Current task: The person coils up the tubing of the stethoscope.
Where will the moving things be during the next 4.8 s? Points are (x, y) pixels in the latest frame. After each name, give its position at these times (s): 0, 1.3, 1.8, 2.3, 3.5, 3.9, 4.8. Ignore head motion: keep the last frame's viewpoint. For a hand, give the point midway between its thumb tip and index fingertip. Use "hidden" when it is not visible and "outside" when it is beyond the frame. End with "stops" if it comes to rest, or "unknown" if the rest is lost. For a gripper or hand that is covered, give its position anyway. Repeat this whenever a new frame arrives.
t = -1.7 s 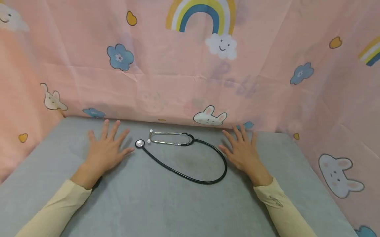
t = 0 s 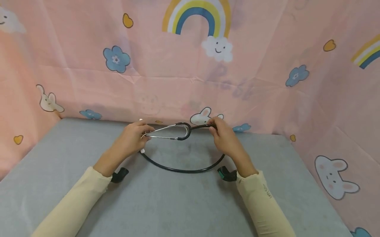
black stethoscope: (181, 138) (191, 159) (196, 159) (189, 139) (176, 135) (178, 142) (191, 159)
left hand: (159, 134) (178, 154) (183, 158) (176, 143) (170, 136) (176, 143) (183, 159)
right hand: (213, 126) (196, 139) (190, 139) (179, 147) (175, 148) (178, 145) (198, 131)

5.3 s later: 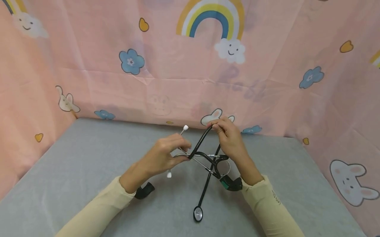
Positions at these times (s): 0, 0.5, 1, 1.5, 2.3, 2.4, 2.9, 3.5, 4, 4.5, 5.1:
black stethoscope: (202, 155) (195, 133) (180, 120) (179, 122) (189, 139) (189, 141) (197, 152) (203, 162) (202, 157) (199, 158) (185, 131)
left hand: (197, 155) (188, 135) (176, 124) (175, 124) (189, 140) (191, 142) (196, 153) (198, 164) (198, 157) (197, 156) (182, 133)
right hand: (214, 126) (200, 134) (181, 152) (182, 153) (192, 143) (194, 142) (199, 141) (207, 146) (204, 138) (201, 137) (185, 117)

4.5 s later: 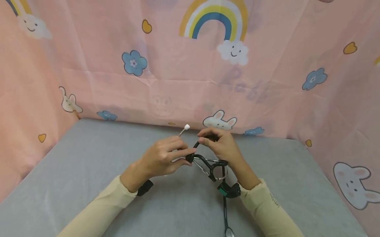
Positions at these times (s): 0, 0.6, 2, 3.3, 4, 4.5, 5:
black stethoscope: (201, 159) (187, 133) (180, 128) (196, 156) (196, 153) (195, 149) (190, 137)
left hand: (200, 158) (184, 134) (178, 128) (195, 157) (197, 152) (196, 150) (189, 138)
right hand: (203, 138) (188, 119) (186, 146) (200, 150) (199, 143) (205, 135) (197, 138)

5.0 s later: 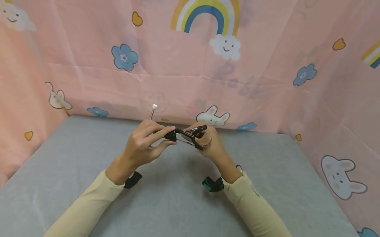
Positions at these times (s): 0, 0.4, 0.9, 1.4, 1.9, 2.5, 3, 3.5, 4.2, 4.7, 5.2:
black stethoscope: (183, 134) (173, 123) (166, 118) (165, 117) (165, 120) (184, 145) (187, 151) (188, 149) (189, 148) (183, 138) (177, 131)
left hand: (182, 134) (173, 124) (165, 119) (165, 118) (166, 121) (185, 146) (187, 154) (189, 151) (190, 146) (185, 140) (178, 134)
right hand: (190, 134) (190, 131) (183, 140) (181, 144) (179, 144) (191, 136) (193, 137) (196, 131) (196, 130) (198, 129) (193, 132)

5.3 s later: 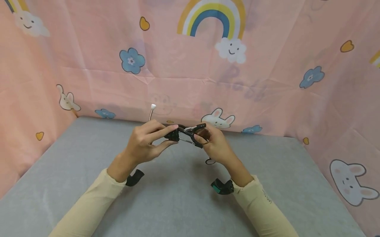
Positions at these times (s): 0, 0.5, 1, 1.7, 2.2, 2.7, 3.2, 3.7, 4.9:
black stethoscope: (182, 132) (178, 129) (173, 125) (170, 122) (179, 131) (191, 149) (197, 155) (197, 152) (196, 151)
left hand: (183, 135) (179, 131) (176, 125) (173, 123) (183, 132) (192, 149) (198, 157) (198, 151) (199, 151)
right hand: (198, 134) (195, 139) (187, 143) (185, 145) (193, 141) (198, 141) (205, 141) (203, 135) (201, 136)

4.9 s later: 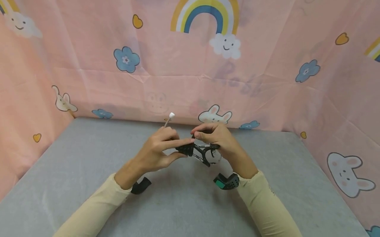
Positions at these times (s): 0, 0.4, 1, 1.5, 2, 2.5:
black stethoscope: (192, 149) (173, 121) (170, 119) (177, 125) (174, 120) (176, 122)
left hand: (195, 148) (177, 122) (174, 119) (180, 125) (177, 121) (178, 122)
right hand: (197, 133) (192, 131) (188, 139) (194, 130) stops

